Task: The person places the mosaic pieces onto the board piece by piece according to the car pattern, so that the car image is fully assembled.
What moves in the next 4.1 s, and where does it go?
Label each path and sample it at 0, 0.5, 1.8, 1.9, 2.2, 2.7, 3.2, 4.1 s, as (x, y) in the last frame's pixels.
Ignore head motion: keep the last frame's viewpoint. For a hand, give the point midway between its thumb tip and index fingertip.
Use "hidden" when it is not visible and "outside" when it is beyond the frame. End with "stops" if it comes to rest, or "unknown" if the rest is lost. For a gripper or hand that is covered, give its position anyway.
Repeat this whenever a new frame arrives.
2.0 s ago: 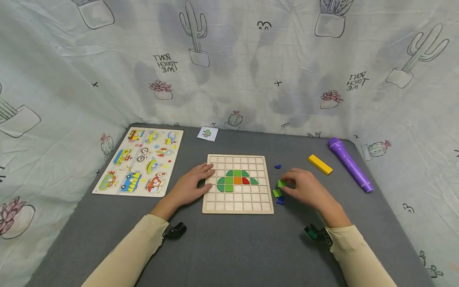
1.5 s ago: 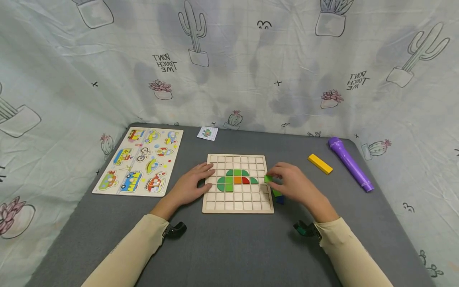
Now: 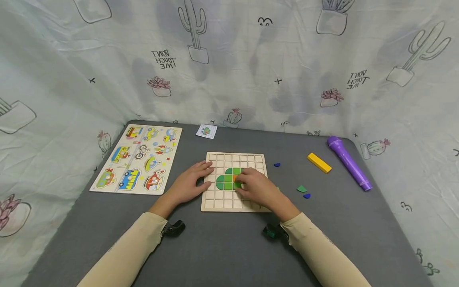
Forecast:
light green square tile: hidden hidden (275, 188) (276, 189) (276, 184) (275, 183) (259, 178) (246, 186)
right hand: (234, 189) (235, 189) (270, 191) (271, 192) (271, 187) (272, 185) (257, 181) (243, 188)

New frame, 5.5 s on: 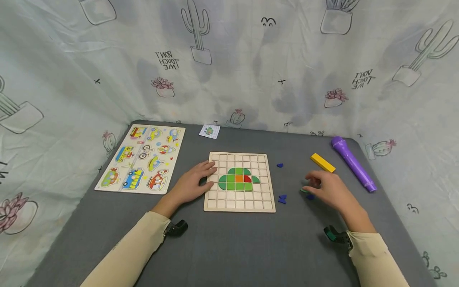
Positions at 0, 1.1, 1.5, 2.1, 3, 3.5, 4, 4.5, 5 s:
dark green quarter-circle tile: (305, 191) (292, 184) (268, 187) (257, 186) stops
blue semicircle tile: (283, 197) (283, 197) (283, 197) (283, 197) (283, 197) (280, 194) (271, 188) (256, 190) (250, 194)
right hand: (303, 187) (290, 187) (267, 188) (254, 190) (274, 186) (279, 195) (270, 191) (255, 194) (248, 198)

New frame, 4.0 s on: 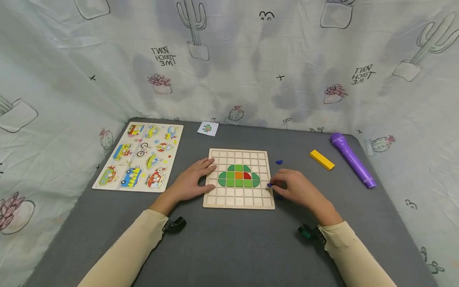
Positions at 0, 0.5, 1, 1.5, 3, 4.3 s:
blue semicircle tile: (270, 185) (255, 188) (249, 192) stops
blue semicircle tile: (279, 162) (279, 162) (279, 162) (279, 162) (281, 160) (264, 170)
right hand: (270, 188) (254, 192) (247, 196) (248, 195) (281, 162) (262, 173)

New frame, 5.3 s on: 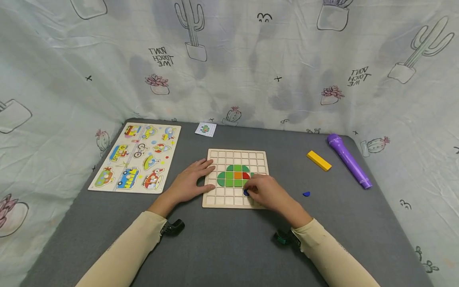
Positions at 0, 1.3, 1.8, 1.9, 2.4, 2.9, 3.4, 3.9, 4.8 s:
blue semicircle tile: (278, 199) (278, 199) (278, 199) (278, 199) (277, 196) (265, 185) (247, 182) (235, 183) (229, 190)
right hand: (243, 192) (262, 180) (279, 193) (278, 197) (275, 200) (262, 189) (245, 187) (232, 187) (225, 193)

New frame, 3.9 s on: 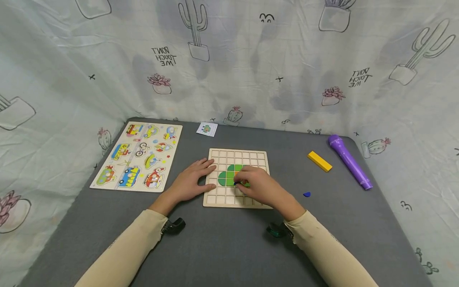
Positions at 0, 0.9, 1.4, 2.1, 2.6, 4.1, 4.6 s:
blue semicircle tile: (236, 183) (229, 189) stops
blue semicircle tile: (307, 195) (307, 195) (307, 195) (307, 195) (307, 195) (295, 184) (267, 178)
right hand: (233, 187) (225, 192) (226, 190) (279, 172) (307, 183) (294, 187) (264, 181)

